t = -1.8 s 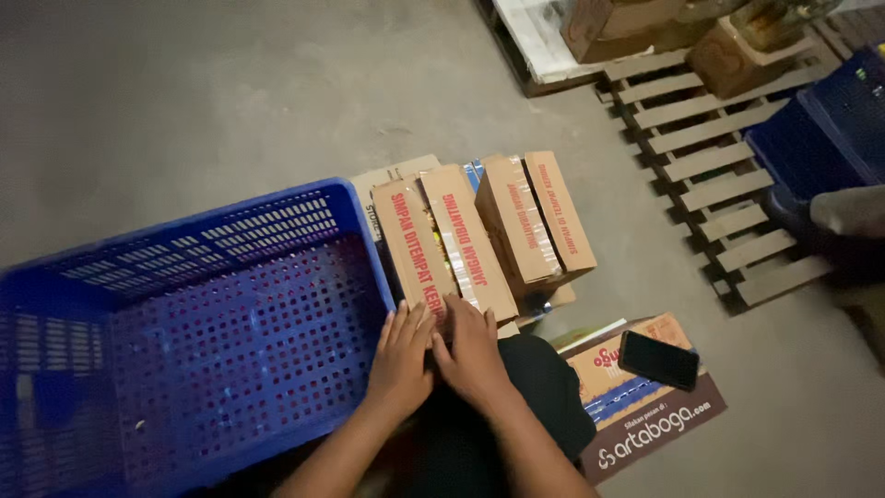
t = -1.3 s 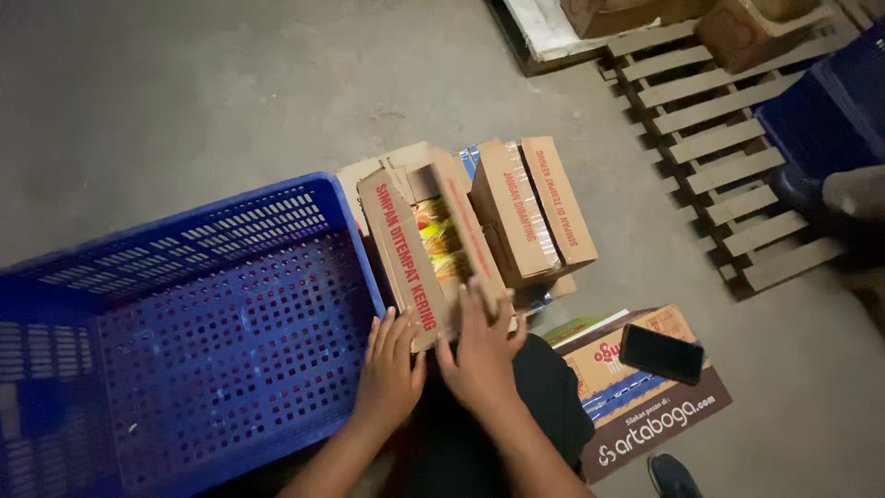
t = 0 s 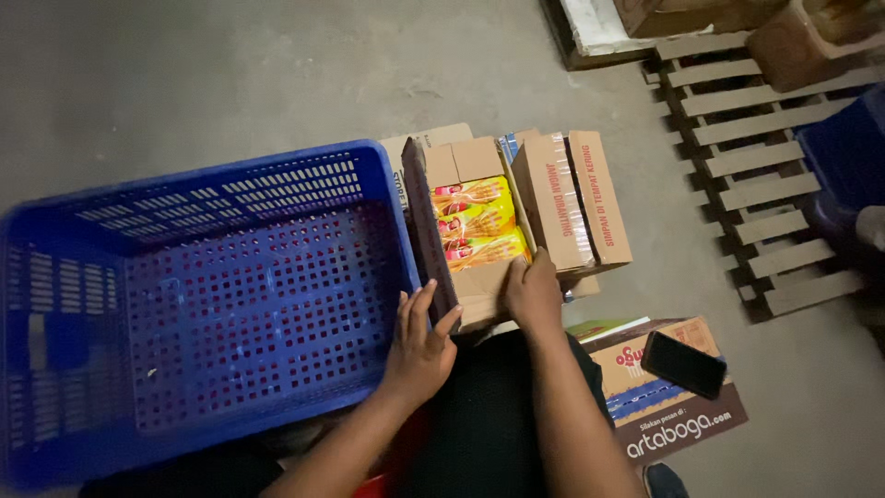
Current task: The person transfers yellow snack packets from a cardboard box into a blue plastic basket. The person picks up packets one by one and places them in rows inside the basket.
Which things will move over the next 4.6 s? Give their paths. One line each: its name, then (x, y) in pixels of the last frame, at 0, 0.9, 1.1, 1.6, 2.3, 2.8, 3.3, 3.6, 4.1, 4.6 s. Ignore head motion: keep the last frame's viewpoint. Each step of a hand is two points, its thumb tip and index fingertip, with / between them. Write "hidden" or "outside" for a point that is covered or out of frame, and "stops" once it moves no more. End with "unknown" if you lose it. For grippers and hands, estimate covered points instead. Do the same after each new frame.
cardboard box of snack packets: (473, 232) (504, 226) (496, 225) (471, 234) (477, 248) (476, 242) (476, 233) (471, 239) stops
left hand: (445, 339)/(461, 313) (470, 342)/(468, 310) (471, 335)/(461, 307) (436, 364)/(434, 320) (439, 386)/(442, 341) (441, 385)/(443, 341) (440, 376)/(437, 334) (441, 379)/(432, 320) (444, 375)/(418, 307) (444, 370)/(420, 304)
right hand: (517, 264)/(537, 254) (568, 243)/(568, 247) (558, 244)/(559, 248) (514, 278)/(535, 241) (479, 346)/(473, 324) (464, 346)/(462, 310) (472, 329)/(456, 314) (464, 326)/(473, 329) (480, 212)/(479, 200) (450, 179)/(449, 139)

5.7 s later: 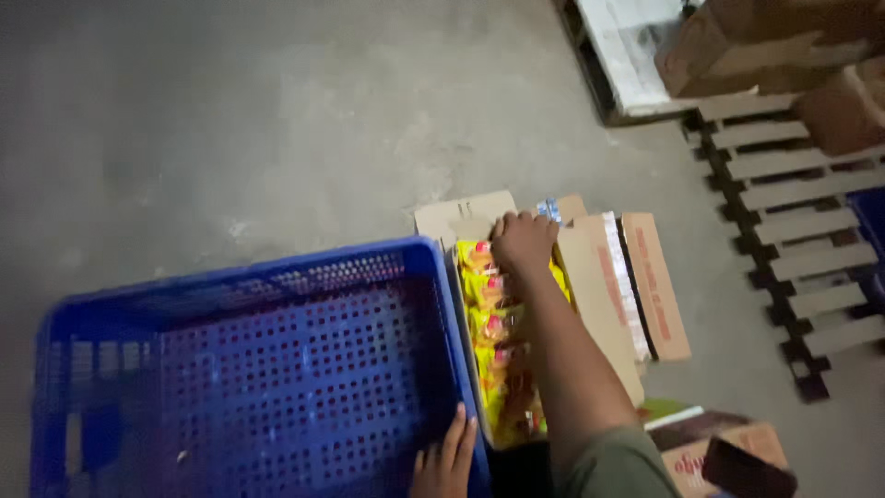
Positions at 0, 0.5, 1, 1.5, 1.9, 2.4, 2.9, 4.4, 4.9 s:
cardboard box of snack packets: (514, 335) (524, 362) stops
yellow snack packet: (506, 362) (506, 362) (506, 362) (506, 362) (526, 381) (550, 415) (365, 475) (173, 349) (168, 355)
left hand: (457, 452)/(472, 423) outside/(470, 435) outside/(472, 449) (478, 493)/(471, 447) (478, 491)/(474, 448) (453, 493)/(457, 476) outside/(341, 478) (201, 377)/(184, 350) (194, 377)/(181, 356)
right hand: (502, 228)/(509, 234) (531, 428)/(540, 386) (566, 411)/(572, 391) (556, 404)/(588, 377) (552, 393)/(576, 385) (599, 417)/(611, 420) (445, 451)/(445, 426) unknown

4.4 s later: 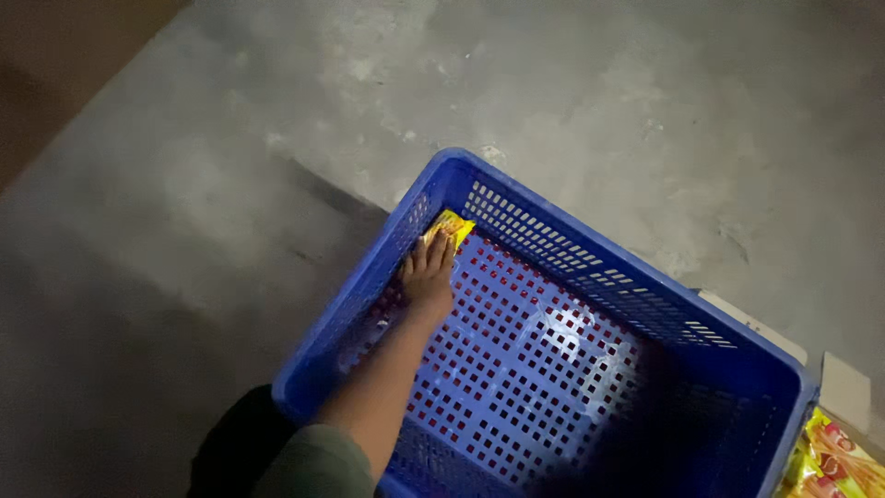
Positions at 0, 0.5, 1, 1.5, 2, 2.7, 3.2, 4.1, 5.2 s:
yellow snack packet: (444, 237) (438, 238) (443, 234) (428, 248) stops
yellow snack packet: outside outside outside outside outside outside outside outside (470, 281)
left hand: (443, 277)/(452, 246) (440, 273)/(448, 250) (457, 281)/(451, 240) (521, 486)/(535, 472) outside outside outside outside (460, 278)/(457, 275)

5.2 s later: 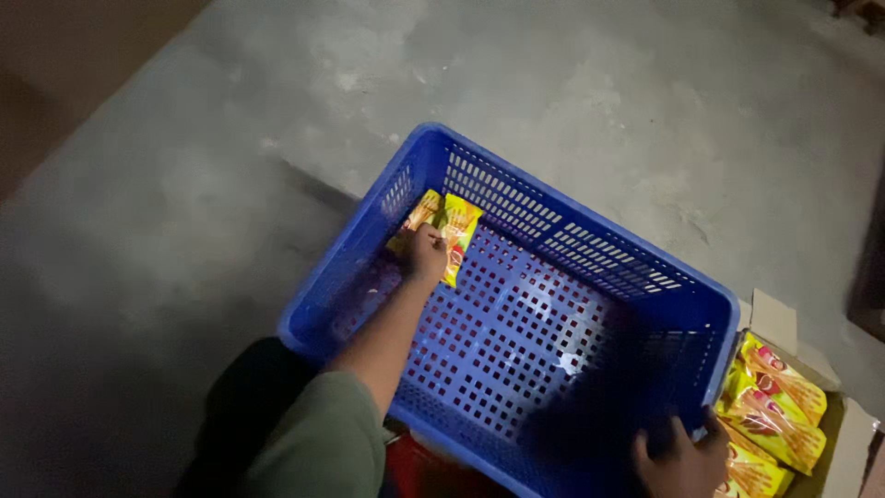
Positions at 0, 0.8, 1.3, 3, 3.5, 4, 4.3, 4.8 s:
left hand: (446, 240)/(443, 236) (453, 257)/(450, 232) (465, 245)/(451, 213) unknown
right hand: (641, 441)/(668, 423) (641, 445)/(664, 424) (633, 435)/(661, 412) (724, 478)/(726, 476) (731, 488)/(729, 482) (735, 488)/(733, 481) (733, 490)/(725, 476) (735, 484)/(726, 474)

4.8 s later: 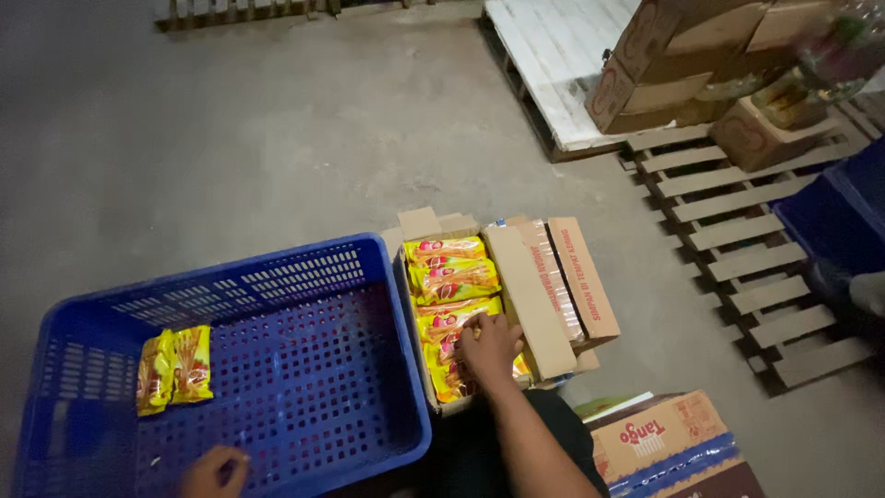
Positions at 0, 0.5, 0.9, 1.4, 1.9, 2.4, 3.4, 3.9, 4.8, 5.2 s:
yellow snack packet: (455, 279) (455, 279) (455, 279) (455, 278) (465, 302) (348, 415) (237, 352) (227, 349) (234, 347) (226, 349)
left hand: (249, 461)/(256, 458) (245, 460)/(248, 466) (244, 459)/(245, 468) (241, 464)/(240, 480) (239, 460)/(240, 475) (304, 463)/(318, 431) (231, 362)/(222, 361) (222, 369)/(216, 359) (239, 370)/(229, 349) (228, 365)/(199, 343)
right hand: (470, 338)/(470, 336) (480, 327)/(485, 317) (479, 295)/(471, 302) (480, 283)/(473, 303) (497, 297)/(503, 316) (370, 400)/(378, 374) (397, 386)/(407, 346) (412, 382)/(417, 355) (416, 386)/(421, 359) (416, 385)/(422, 363)

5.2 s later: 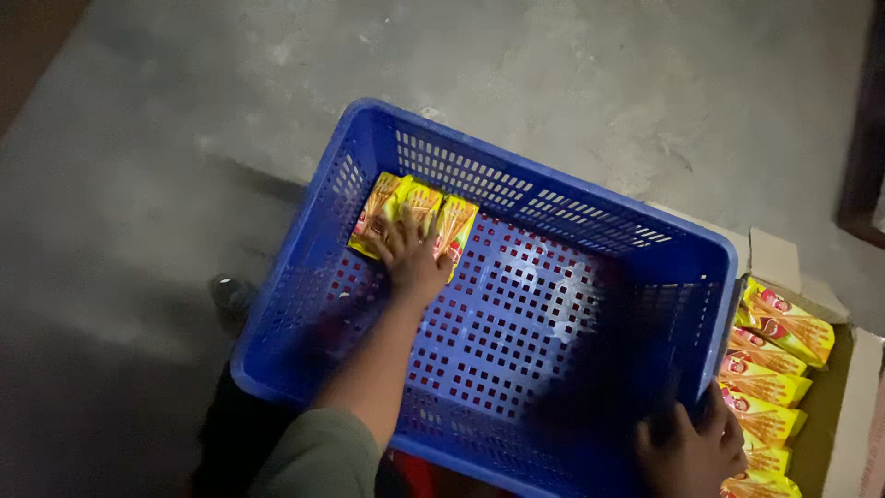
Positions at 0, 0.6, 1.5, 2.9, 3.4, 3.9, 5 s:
yellow snack packet: (785, 320) (785, 320) (785, 320) (785, 320) (792, 329) (793, 389) outside
left hand: (450, 258)/(435, 216) (444, 254)/(421, 218) (512, 442)/(516, 419) unknown
right hand: (643, 432)/(665, 416) (643, 428)/(669, 416) (636, 426)/(663, 412) (802, 355)/(758, 344) (789, 349)/(775, 353) (810, 408)/(828, 409) outside/(636, 469)

